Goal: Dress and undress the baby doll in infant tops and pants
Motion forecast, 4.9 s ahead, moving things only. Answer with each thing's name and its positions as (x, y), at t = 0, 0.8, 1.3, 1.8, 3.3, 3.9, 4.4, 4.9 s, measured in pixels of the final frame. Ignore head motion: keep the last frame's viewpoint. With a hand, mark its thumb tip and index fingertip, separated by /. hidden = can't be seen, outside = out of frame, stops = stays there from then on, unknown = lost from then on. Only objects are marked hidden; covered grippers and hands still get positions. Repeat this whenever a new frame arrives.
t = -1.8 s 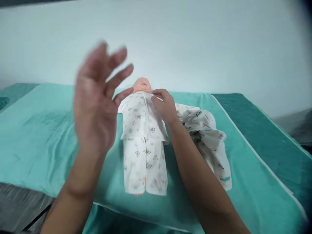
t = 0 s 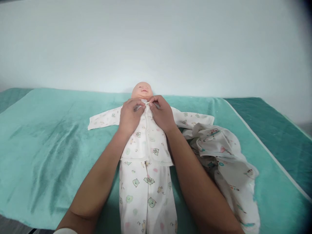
white printed infant top: (146, 132) (144, 138) (143, 136) (142, 137) (168, 132) (172, 123) (172, 121) (167, 128)
bundle of white clothes with teal prints: (224, 164) (224, 164) (224, 164) (224, 164) (224, 164) (264, 188) (257, 198) (246, 196)
left hand: (143, 107)/(146, 106) (142, 118)/(148, 118) (144, 124)/(149, 126) (147, 134)/(145, 134) (112, 115)/(117, 107) (114, 119)/(118, 108) (114, 119)/(117, 109) (116, 121)/(117, 108)
right hand: (150, 104)/(150, 103) (150, 123)/(150, 117) (152, 119)/(153, 121) (147, 123)/(148, 126) (172, 115)/(165, 106) (196, 126)/(200, 120) (200, 163)/(190, 144) (167, 119)/(163, 106)

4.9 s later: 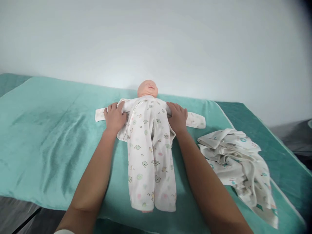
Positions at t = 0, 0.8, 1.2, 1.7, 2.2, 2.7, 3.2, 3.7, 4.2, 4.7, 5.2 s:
baby doll: (149, 122) (149, 122) (149, 122) (149, 122) (148, 121) (151, 122) (159, 124) (151, 123) (149, 122) (150, 121) (153, 120)
white printed infant top: (171, 121) (171, 122) (171, 121) (123, 127) (123, 129) (124, 127) (130, 124) (125, 127) (125, 124) (176, 126) (175, 127)
left hand: (123, 113)/(124, 102) (121, 113)/(129, 102) (123, 113)/(124, 103) (123, 113)/(122, 103) (123, 113)/(123, 103) (123, 113)/(120, 106) (123, 112)/(118, 109) (120, 109)/(119, 103) (113, 109)/(114, 104) (115, 113)/(117, 103) (132, 108)/(138, 102)
right hand: (169, 115)/(166, 103) (170, 113)/(167, 106) (168, 113)/(166, 102) (169, 111)/(166, 99) (128, 110)/(125, 109) (126, 112)/(125, 108) (136, 104)/(137, 102) (123, 107)/(121, 106) (172, 109)/(171, 101) (180, 116)/(181, 108) (180, 117)/(188, 112)

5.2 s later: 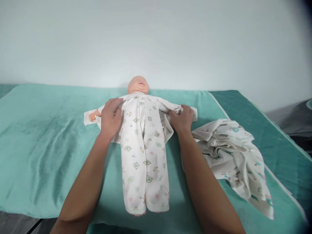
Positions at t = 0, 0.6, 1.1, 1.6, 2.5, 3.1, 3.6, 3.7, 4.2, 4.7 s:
baby doll: (140, 120) (139, 122) (135, 122) (130, 120) (135, 123) (134, 116) stops
white printed infant pants: (144, 155) (144, 155) (144, 155) (144, 155) (144, 155) (136, 159) (137, 162) (137, 162) stops
left hand: (118, 109)/(124, 102) (158, 108)/(159, 108) (155, 104)/(160, 101) (151, 102)/(157, 99) (129, 110)/(128, 102) (127, 111)/(125, 107) (134, 114)/(129, 105) (134, 114)/(129, 107) (132, 114)/(126, 119) (130, 116)/(121, 124)
right hand: (171, 112)/(180, 106) (171, 110)/(176, 105) (177, 107)/(174, 105) (181, 110)/(180, 106) (164, 105)/(163, 101) (141, 113)/(144, 104) (138, 118)/(146, 110) (138, 118)/(147, 113) (140, 115)/(151, 120) (144, 117)/(157, 122)

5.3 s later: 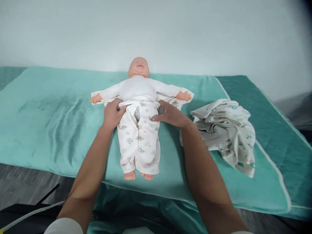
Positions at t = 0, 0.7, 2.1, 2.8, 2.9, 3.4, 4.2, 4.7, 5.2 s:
white printed infant pants: (139, 136) (139, 139) (137, 153) (136, 176) (138, 185) outside hidden hidden (85, 148)
left hand: (126, 104)/(123, 107) (125, 108)/(120, 111) (122, 139)/(119, 138) (133, 173)/(128, 151) (131, 174)/(128, 155) outside/(114, 207) unknown
right hand: (149, 119)/(154, 110) (150, 115)/(156, 113) (149, 141)/(156, 141) (139, 174)/(150, 156) (141, 178)/(152, 161) outside/(151, 212) unknown

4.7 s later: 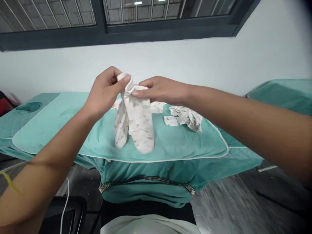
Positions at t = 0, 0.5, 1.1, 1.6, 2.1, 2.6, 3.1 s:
baby doll: (139, 103) (139, 103) (140, 106) (129, 97) (102, 97) (99, 97) (99, 97)
white printed infant top: (156, 107) (156, 107) (156, 107) (156, 107) (156, 107) (156, 107) (145, 105)
white printed infant pants: (135, 116) (121, 113) (120, 109) (120, 109) (120, 109) (120, 109) (130, 110)
left hand: (128, 78)/(125, 83) (119, 111)/(117, 110) (137, 107)/(135, 109) (125, 95)/(127, 99) (98, 99)/(101, 105) (100, 109)/(104, 103) (129, 108)/(134, 104)
right hand: (130, 98)/(142, 97) (129, 95)/(132, 98) (139, 93)/(146, 91) (129, 87)/(133, 88) unknown

